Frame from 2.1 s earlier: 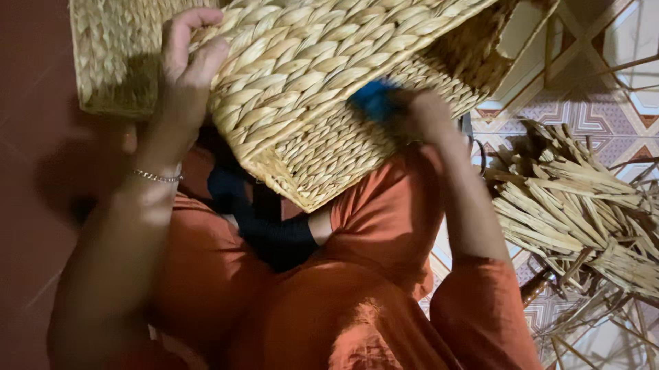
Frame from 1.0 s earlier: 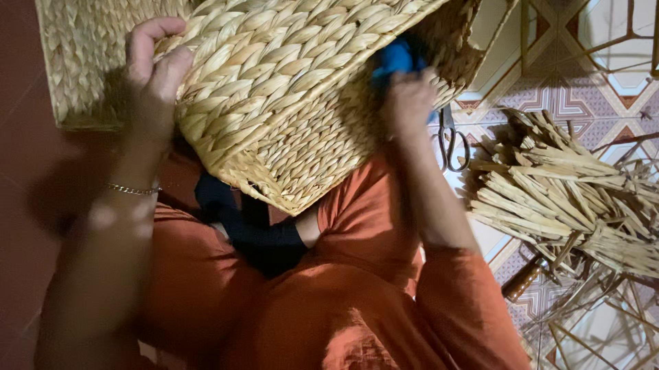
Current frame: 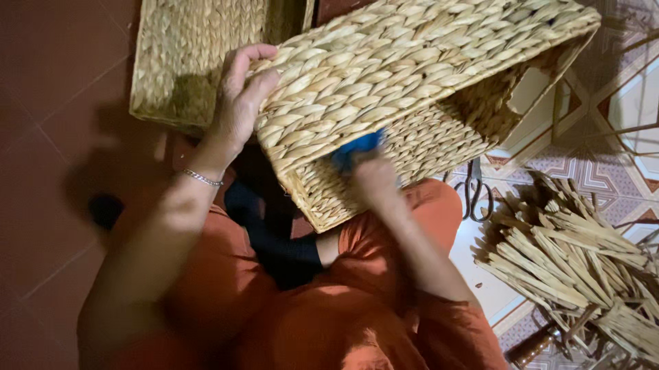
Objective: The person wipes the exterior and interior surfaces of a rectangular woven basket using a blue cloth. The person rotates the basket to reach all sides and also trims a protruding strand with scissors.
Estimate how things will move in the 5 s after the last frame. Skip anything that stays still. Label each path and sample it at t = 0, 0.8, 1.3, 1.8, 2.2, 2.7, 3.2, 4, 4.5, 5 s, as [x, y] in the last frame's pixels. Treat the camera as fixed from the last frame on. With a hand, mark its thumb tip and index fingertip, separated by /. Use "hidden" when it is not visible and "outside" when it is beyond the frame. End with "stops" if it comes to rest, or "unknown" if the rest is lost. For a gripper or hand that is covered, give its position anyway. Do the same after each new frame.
rectangular woven basket: [407, 103] [392, 104] [382, 113] [382, 108] [376, 113] [388, 110] [425, 98] [412, 105] [402, 106] [411, 89]
blue cloth: [357, 149] [401, 130] [412, 132] [338, 173] [429, 130] [335, 167] [377, 137] [445, 90] [335, 136] [542, 119]
left hand: [273, 73]/[272, 56] [268, 72]/[269, 51] [268, 76]/[269, 58] [276, 71]/[274, 48] [274, 76]/[272, 60] [275, 76]/[272, 52] [280, 83]/[281, 61] [285, 82]/[280, 56] [285, 72]/[283, 48] [283, 76]/[259, 32]
right hand: [362, 179]/[364, 167] [395, 161]/[399, 154] [425, 155]/[425, 140] [340, 205]/[345, 196] [450, 145]/[454, 140] [339, 200]/[346, 184] [432, 62]/[442, 50] [437, 89]/[462, 68] [329, 163]/[328, 138] [518, 148]/[563, 121]

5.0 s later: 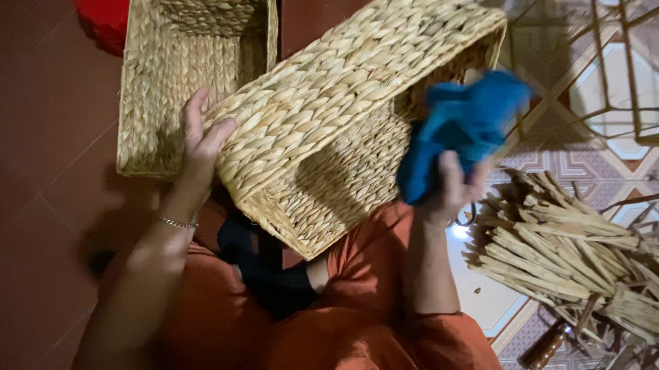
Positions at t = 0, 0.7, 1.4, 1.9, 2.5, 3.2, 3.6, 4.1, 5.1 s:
rectangular woven basket: [350, 118] [364, 113] [364, 130] [361, 131] [372, 117] [357, 140] [352, 140] [340, 129] [348, 138]
blue cloth: [461, 128] [256, 167] [347, 101] [441, 57] [255, 188] [508, 91] [479, 160] [500, 60] [387, 153]
left hand: [230, 121]/[209, 88] [239, 118]/[227, 92] [255, 114]/[237, 90] [255, 115]/[237, 91] [255, 120]/[238, 85] [248, 125]/[234, 100] [243, 123]/[230, 99] [229, 123]/[220, 101] [237, 133]/[226, 109]
right hand: [447, 157]/[480, 128] [290, 221]/[262, 187] [363, 138]/[350, 111] [451, 80]/[455, 40] [287, 233]/[262, 200] [516, 93]/[536, 65] [480, 156]/[491, 144] [491, 83]/[528, 52] [367, 182]/[367, 157]

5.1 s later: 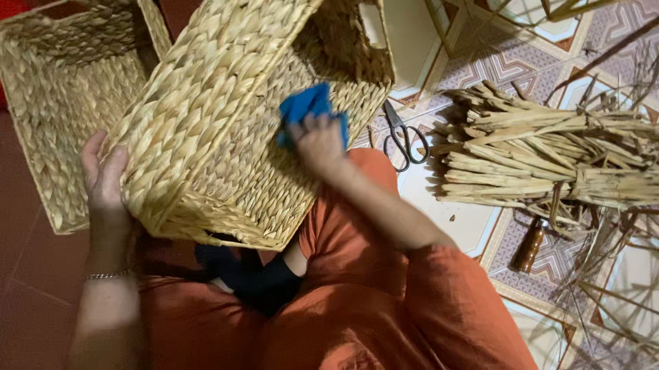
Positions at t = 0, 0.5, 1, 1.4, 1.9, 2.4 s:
rectangular woven basket: [252, 113] [258, 127] [253, 125] [243, 126] [253, 128] [256, 128]
blue cloth: [311, 113] [303, 128] [257, 209] [269, 207] stops
left hand: [118, 153]/[102, 131] [122, 155]/[103, 133] [121, 162]/[106, 138] [111, 169]/[95, 143] [124, 179]/[118, 155] [129, 174]/[120, 153]
right hand: [304, 149]/[294, 124] [328, 140]/[323, 126] [254, 245]/[238, 214] [356, 87]/[412, 52] [359, 88]/[399, 59] [368, 90]/[395, 69]

